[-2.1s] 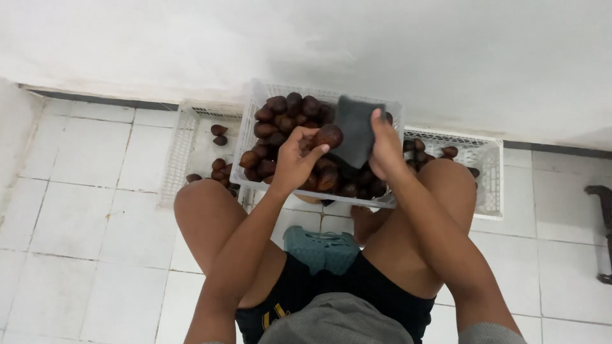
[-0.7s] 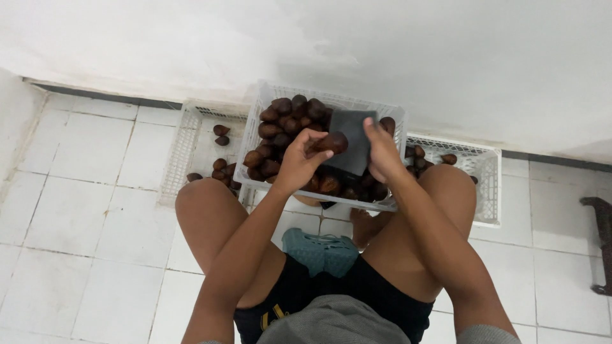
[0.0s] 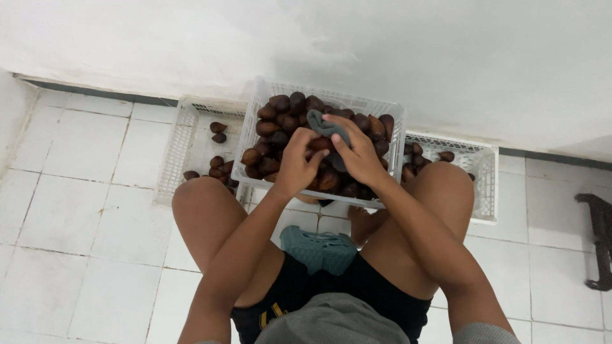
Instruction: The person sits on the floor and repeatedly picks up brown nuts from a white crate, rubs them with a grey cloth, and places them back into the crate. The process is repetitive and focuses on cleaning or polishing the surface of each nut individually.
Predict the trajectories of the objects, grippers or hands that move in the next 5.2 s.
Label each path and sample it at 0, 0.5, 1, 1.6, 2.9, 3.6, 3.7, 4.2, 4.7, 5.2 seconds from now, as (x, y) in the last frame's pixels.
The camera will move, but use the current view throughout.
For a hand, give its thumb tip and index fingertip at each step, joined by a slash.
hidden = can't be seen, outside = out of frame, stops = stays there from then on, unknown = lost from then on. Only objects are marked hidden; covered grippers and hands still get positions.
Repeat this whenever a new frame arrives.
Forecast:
grey cloth: (328, 127) (328, 128) (323, 134) (326, 143) (345, 140) (369, 125) (379, 121) (345, 145) (340, 132) (335, 139)
brown pointed nut: (320, 143) (321, 143) (322, 148) hidden (331, 149) (309, 136) (302, 132) (330, 145) (323, 150) (327, 154)
left hand: (327, 145)/(323, 140) (327, 148)/(321, 142) (322, 150)/(329, 149) (322, 154)/(325, 139) (338, 162)/(328, 139) (308, 147)/(296, 123) (299, 141)/(287, 118) (332, 153)/(321, 133) (320, 141)/(320, 141) (335, 159)/(327, 150)
right hand: (336, 133)/(325, 118) (335, 133)/(327, 118) (332, 135)/(323, 127) (312, 173)/(311, 139) (362, 120)/(346, 127) (399, 108)/(390, 106) (409, 107)/(399, 103) (360, 124)/(347, 122) (350, 161)/(344, 124) (332, 137)/(334, 136)

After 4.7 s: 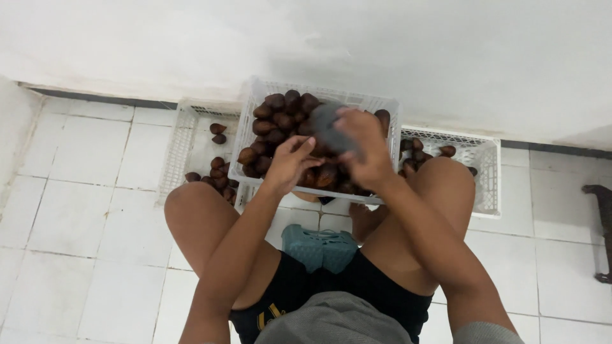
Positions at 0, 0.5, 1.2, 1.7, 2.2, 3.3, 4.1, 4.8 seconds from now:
grey cloth: (331, 129) (329, 136) (341, 138) (361, 122) (332, 137) (333, 145) (333, 144) (340, 131)
brown pointed nut: (318, 148) (322, 152) (329, 148) (315, 141) (312, 140) stops
left hand: (315, 139)/(316, 139) (330, 157)/(322, 147) (330, 156)/(325, 136) (314, 144)/(316, 122) (322, 148)/(314, 125) (318, 144)/(312, 121) (304, 139)/(304, 119) (314, 142)/(304, 127)
right hand: (342, 157)/(335, 121) (326, 135)/(329, 134) (347, 118)/(338, 124) (383, 105)/(376, 102) (347, 127)/(336, 121) (340, 126)/(334, 122) (347, 123)/(337, 124) (364, 124)/(352, 114)

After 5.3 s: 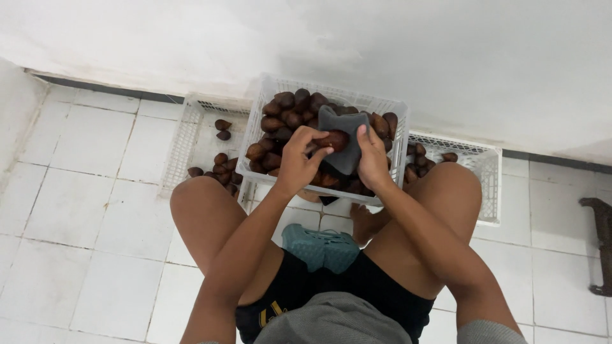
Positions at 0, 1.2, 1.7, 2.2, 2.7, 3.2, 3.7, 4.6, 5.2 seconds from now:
grey cloth: (346, 134) (322, 140) (346, 132) (349, 133) (313, 129) (221, 150) (223, 184) (236, 173) (202, 149)
brown pointed nut: (333, 140) hidden (340, 149) (331, 149) (290, 139) (200, 158) (215, 182) hidden hidden
left hand: (331, 144)/(328, 134) (327, 145)/(322, 143) (336, 157)/(335, 150) (332, 157)/(327, 140) (291, 149)/(281, 129) (196, 159)/(186, 145) (103, 141)/(99, 127) (114, 118)/(115, 106) (127, 101)/(150, 105)
right hand: (362, 126)/(353, 115) (320, 161)/(317, 134) (366, 115)/(350, 129) (337, 141)/(345, 125) (303, 136)/(311, 125) (207, 150)/(214, 141) (207, 174)/(227, 181) (217, 174)/(230, 179) (190, 144)/(200, 143)

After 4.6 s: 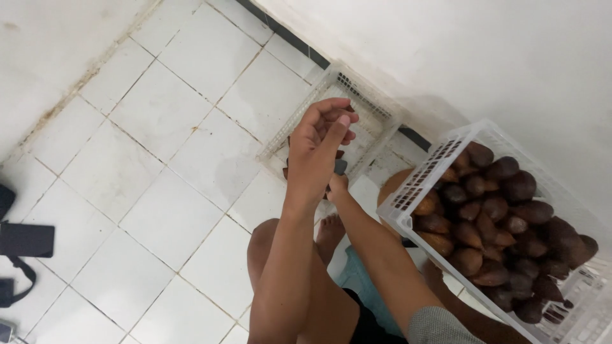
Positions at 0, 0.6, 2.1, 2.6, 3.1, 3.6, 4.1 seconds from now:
grey cloth: (339, 168) (356, 156) outside outside (608, 250) (557, 269) (528, 226)
large round brown nut: hidden hidden hidden (558, 231) (520, 224) (534, 254) (551, 289)
left hand: (343, 119)/(347, 102) (365, 102)/(381, 117) (478, 199)/(471, 175) (554, 241)/(575, 208) (537, 202)/(546, 210) (517, 209)/(525, 228) (562, 272)/(558, 273)
right hand: (323, 161)/(328, 169) (352, 148)/(354, 144) outside outside outside (503, 291)/(548, 266) (580, 241)/(534, 214)

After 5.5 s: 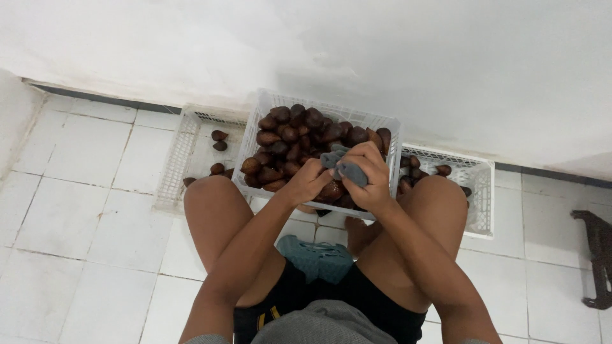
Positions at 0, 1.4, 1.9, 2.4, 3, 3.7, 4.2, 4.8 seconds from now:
grey cloth: (344, 166) (354, 168) (351, 166) (351, 165) (378, 141) (393, 136) (385, 139) (342, 141)
large round brown nut: (330, 189) (329, 190) (332, 193) (331, 193) (325, 171) (302, 151) (307, 158) (314, 165)
left hand: (331, 168)/(343, 172) (336, 169)/(341, 179) (339, 165)/(338, 187) (328, 167)/(341, 181) (319, 140)/(334, 159) (284, 126)/(313, 133) (292, 131)/(314, 144) (295, 135)/(320, 149)
right hand: (340, 164)/(336, 163) (336, 170)/(334, 165) (335, 161)/(330, 167) (334, 164)/(330, 164) (392, 121)/(383, 125) (412, 120)/(402, 122) (382, 154)/(410, 128) (353, 139)/(350, 137)

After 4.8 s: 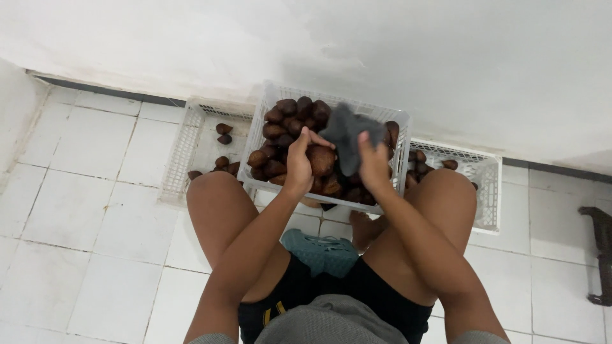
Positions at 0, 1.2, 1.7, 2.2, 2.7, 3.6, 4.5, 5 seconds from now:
grey cloth: (350, 135) (375, 135) (374, 136) (372, 136) (369, 136) (379, 133) stops
large round brown nut: (321, 160) (321, 159) (320, 150) (319, 149) (322, 152) (331, 147) (329, 143) (325, 138)
left hand: (303, 128)/(327, 143) (306, 129)/(332, 145) (326, 130)/(327, 137) (330, 139)/(329, 135) (329, 134)/(333, 137) (337, 139)/(336, 137) (329, 131)/(336, 127) (328, 138)/(327, 128)
right hand: (361, 133)/(358, 131) (398, 122)/(384, 124) (392, 123)/(385, 127) (387, 125)/(380, 129) (369, 144)/(374, 120) (412, 121)/(386, 114) stops

